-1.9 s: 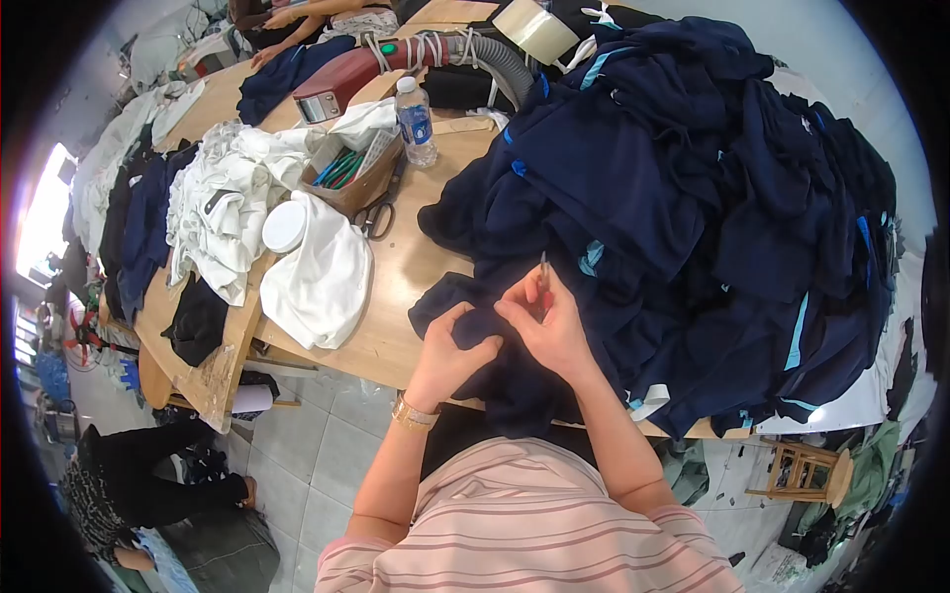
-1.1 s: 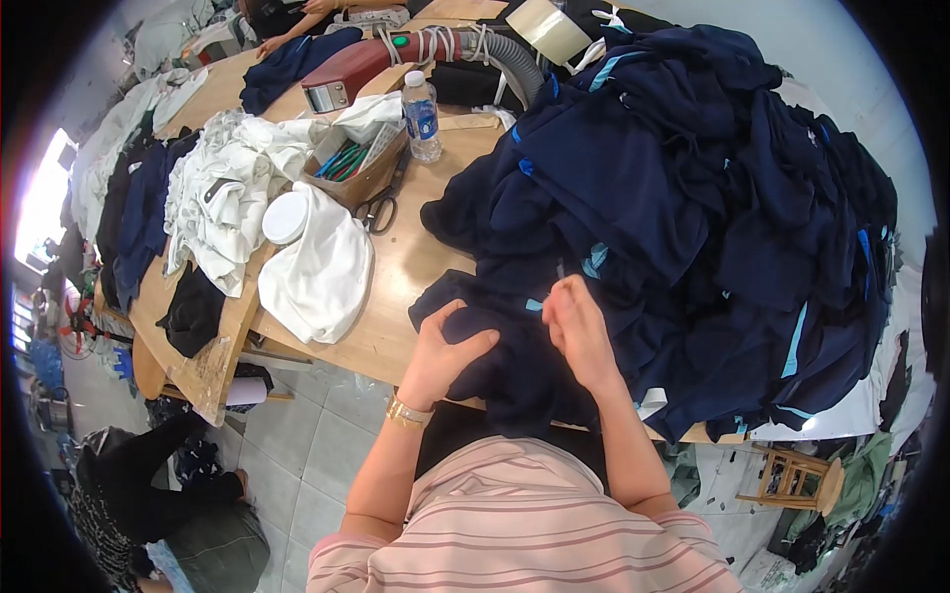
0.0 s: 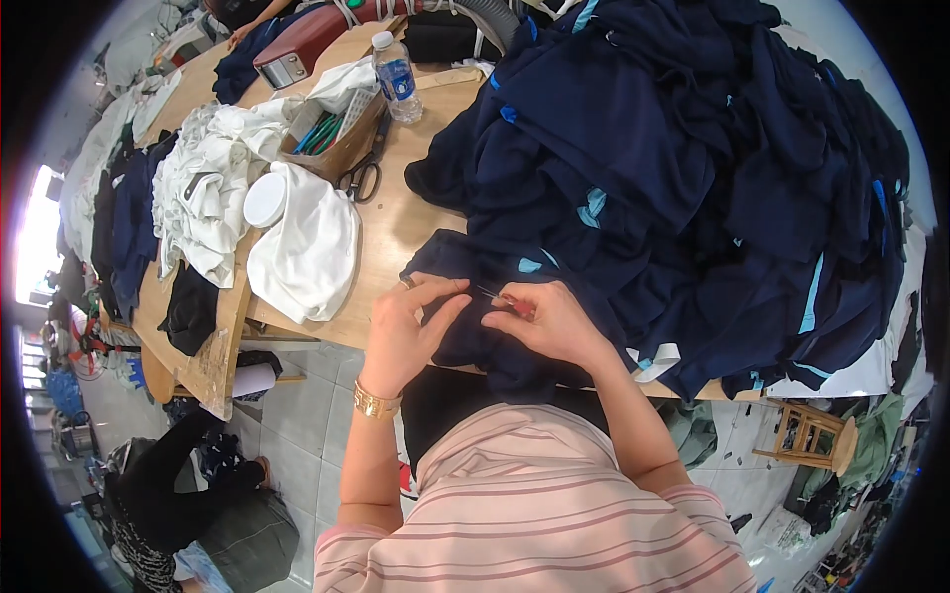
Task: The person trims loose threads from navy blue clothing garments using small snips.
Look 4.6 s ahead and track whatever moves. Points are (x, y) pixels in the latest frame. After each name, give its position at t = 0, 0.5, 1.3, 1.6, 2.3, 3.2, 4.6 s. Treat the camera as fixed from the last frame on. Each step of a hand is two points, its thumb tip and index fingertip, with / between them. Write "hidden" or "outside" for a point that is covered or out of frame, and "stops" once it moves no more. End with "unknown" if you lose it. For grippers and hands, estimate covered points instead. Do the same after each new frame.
red-handled thread snips: (511, 302) (516, 294) (501, 323) (513, 300) (539, 294) (544, 268) (511, 299)
left hand: (462, 302)/(461, 283) (466, 294)/(466, 293) (466, 299)/(467, 293) (462, 292)/(462, 290) (489, 314)/(482, 308) (481, 308)/(476, 300) (486, 307)/(472, 294)
right hand: (486, 321)/(509, 311) (517, 303)/(537, 312) (490, 332)/(517, 328) (501, 315)/(523, 312) (513, 304)/(520, 291) (518, 292)/(530, 291) (490, 311)/(512, 304)

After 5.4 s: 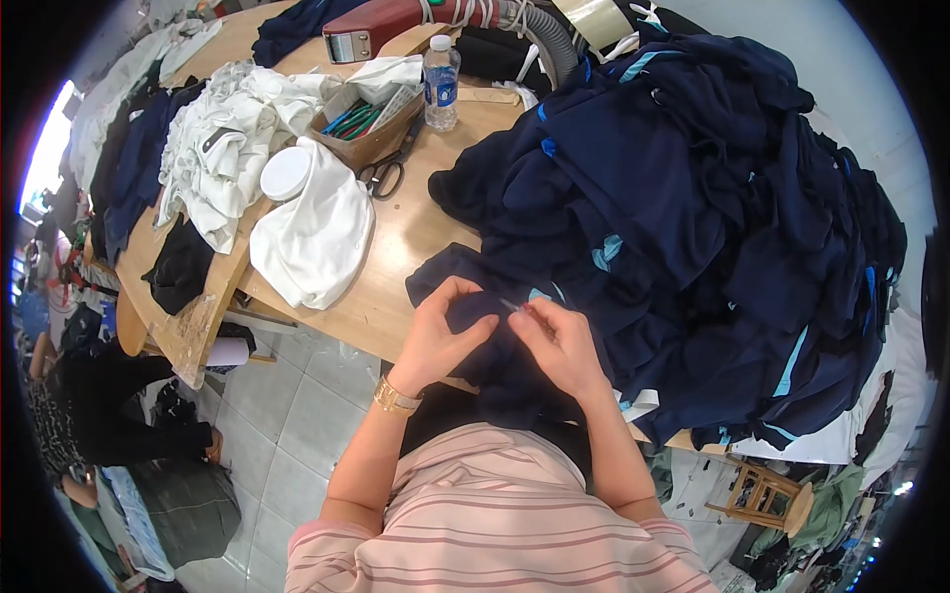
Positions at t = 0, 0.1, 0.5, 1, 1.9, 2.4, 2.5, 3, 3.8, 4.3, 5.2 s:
red-handled thread snips: (518, 311) (514, 314) (514, 319) (548, 290) (595, 279) (547, 303) (547, 303) (561, 300) (601, 317) (595, 317) (587, 318)
navy blue garment: (497, 347) (497, 347) (497, 353) (506, 345) (504, 340) (489, 348) (490, 350) (492, 346) (499, 334) (494, 332) (519, 354)
right hand: (516, 314)/(526, 327) (506, 321)/(529, 332) (496, 323)/(524, 330) (527, 292)/(536, 293) (576, 269)/(571, 276) (507, 304)/(515, 310) (509, 305)/(517, 311) (522, 307)/(525, 296) (568, 302)/(575, 296) (560, 304)/(568, 298) (553, 304)/(561, 299)

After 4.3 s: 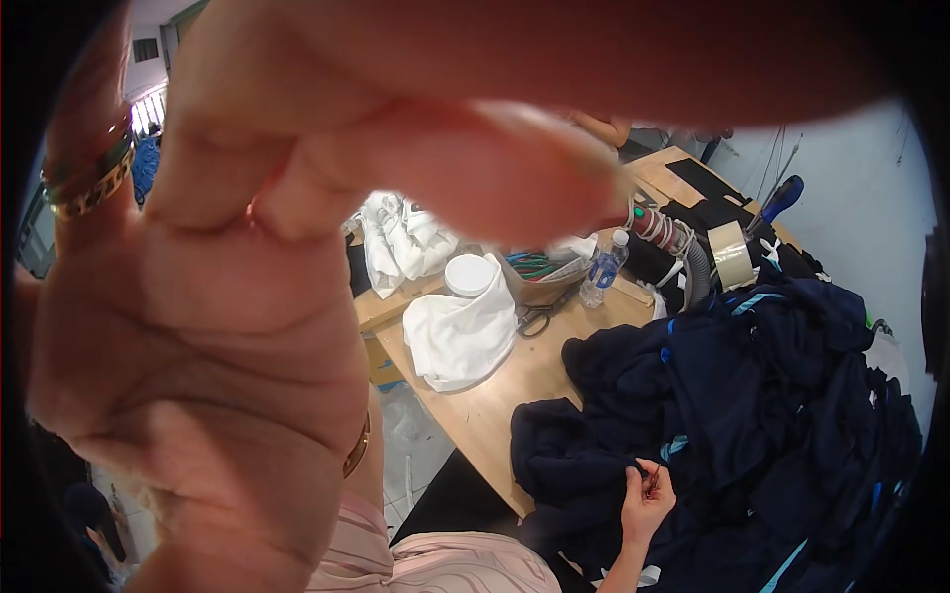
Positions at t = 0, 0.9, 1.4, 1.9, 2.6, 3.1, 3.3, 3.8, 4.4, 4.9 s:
red-handled thread snips: (650, 483) (645, 482) hidden hidden hidden (703, 496) (709, 489) (703, 496) (663, 447) (644, 436)
navy blue garment: (576, 468) (584, 491) (572, 507) (560, 521) (542, 425) (611, 468) (614, 476) (604, 477) (596, 473) (586, 459)
left hand: (66, 383)/(69, 169) (634, 397)/(647, 341) (645, 253)/(666, 187) (700, 252)/(710, 156) (687, 511)/(735, 409) (564, 471)/(569, 441) (565, 468)/(563, 440) (551, 431)/(537, 418) (568, 422)/(566, 403) (587, 384)/(592, 405)
right hand: (631, 466)/(638, 464) (626, 465)/(632, 463) (622, 463)/(628, 462) (623, 466)/(629, 466) (623, 467)/(629, 463) (685, 469)/(693, 468) (696, 465)/(701, 466) (688, 485)/(688, 490) (638, 438)/(656, 433) (626, 442)/(626, 447)

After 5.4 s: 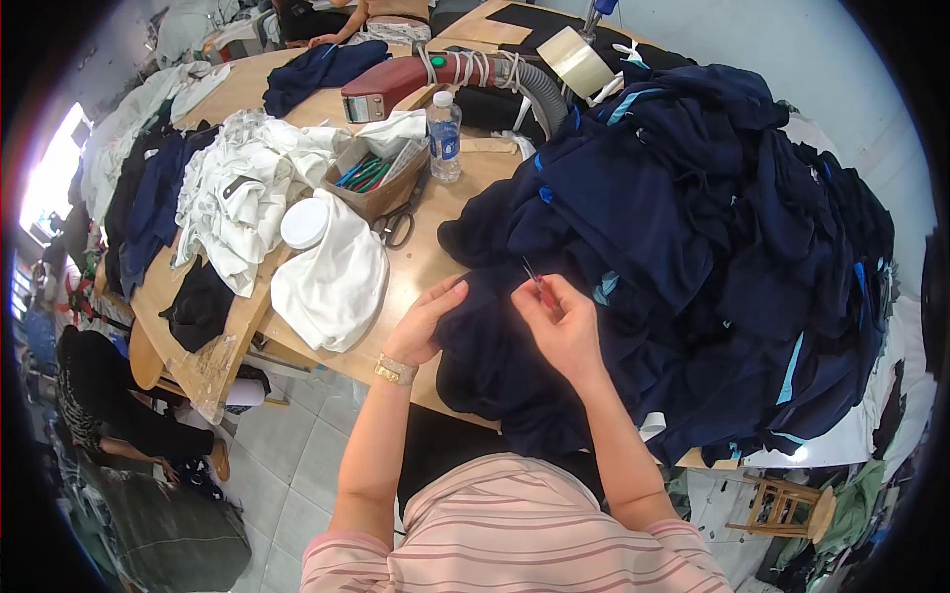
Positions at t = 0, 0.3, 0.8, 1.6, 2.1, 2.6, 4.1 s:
red-handled thread snips: (543, 289) (505, 341) (542, 309) (512, 322) (511, 321) (527, 305) (439, 293)
navy blue garment: (505, 353) (500, 376) (506, 378) (501, 370) (500, 370) (500, 369) (464, 369)
left hand: (463, 283)/(480, 280) (472, 294)/(479, 276) (496, 328)/(496, 320) (463, 304)/(470, 305) (469, 304)/(475, 306) (463, 289)/(474, 290) (398, 321)/(407, 325)
right hand: (520, 295)/(528, 295) (501, 335)/(488, 312) (504, 316)/(501, 313) (500, 334)/(531, 330) (501, 334)/(533, 331) (517, 317)/(542, 320) (426, 312)/(448, 299)

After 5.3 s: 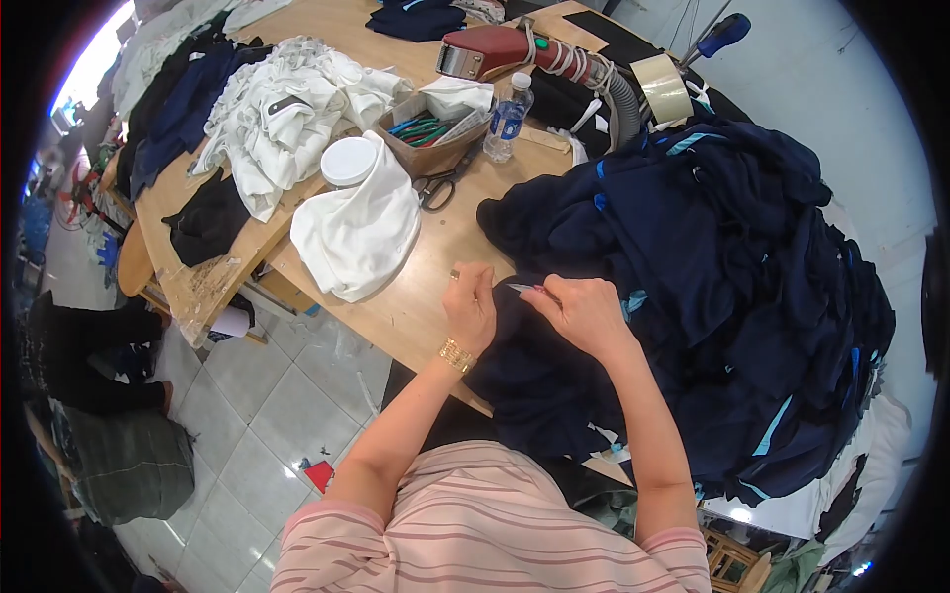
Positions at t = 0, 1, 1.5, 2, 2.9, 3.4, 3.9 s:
red-handled thread snips: (531, 291) (524, 292) (574, 261) (570, 269) (576, 355) (591, 352) (596, 352)
navy blue garment: (537, 363) (536, 366) (526, 352) (532, 365) (523, 349) (543, 363) (549, 371)
left hand: (485, 267)/(484, 268) (494, 274)/(494, 270) (446, 260)/(455, 264) (517, 328)/(501, 305) (523, 382)/(527, 359) (553, 374)/(553, 348) (539, 353)/(546, 348)
right hand: (525, 296)/(557, 300) (521, 302)/(553, 302) (574, 257)/(572, 290) (542, 259)/(534, 288) (562, 358)/(570, 358) (573, 358)/(573, 365) (578, 354)/(576, 359)

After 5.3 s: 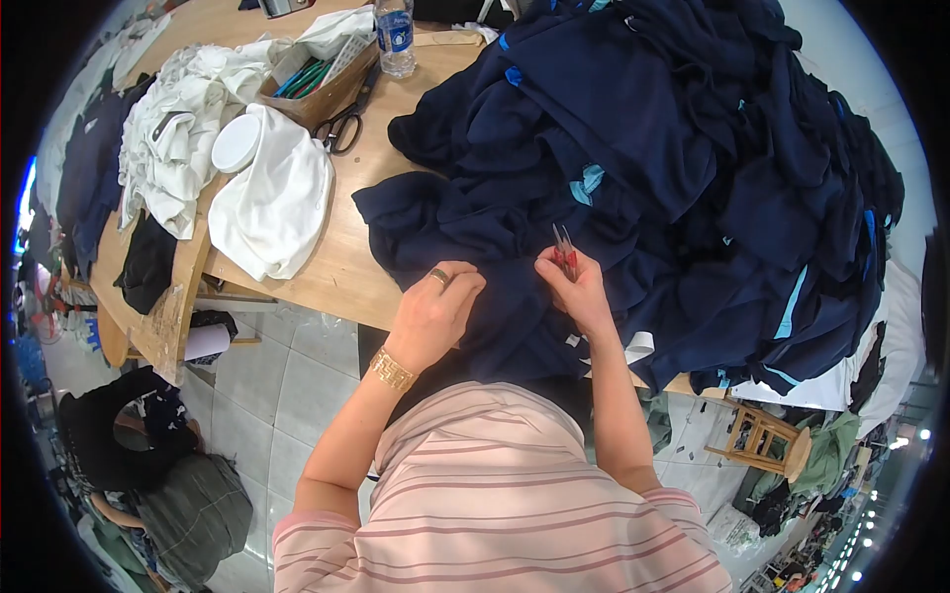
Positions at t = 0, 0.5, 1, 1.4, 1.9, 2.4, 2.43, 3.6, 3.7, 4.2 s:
red-handled thread snips: (566, 255) (523, 282) (502, 289) (531, 272) (543, 252) (521, 291) (521, 291) (515, 290) (519, 267) (557, 223)
navy blue garment: (497, 289) (484, 302) (482, 307) (477, 299) (492, 301) (488, 306) (488, 305) (486, 307) (485, 298) (514, 295)
left hand: (474, 288)/(478, 279) (464, 289)/(465, 283) (466, 290)/(464, 283) (410, 267)/(416, 265) (466, 303)/(479, 283) (461, 291)/(463, 285) (461, 292)/(463, 284) (463, 292)/(463, 288) (446, 286)/(446, 281) (514, 286)/(511, 265)
right hand: (538, 263)/(541, 266) (513, 297)/(547, 286) (498, 302)/(530, 289) (525, 285)/(556, 274) (530, 264)/(558, 264) (510, 304)/(549, 294) (511, 305)/(549, 294) (505, 303)/(535, 288) (517, 278)/(543, 268) (558, 232)/(551, 257)

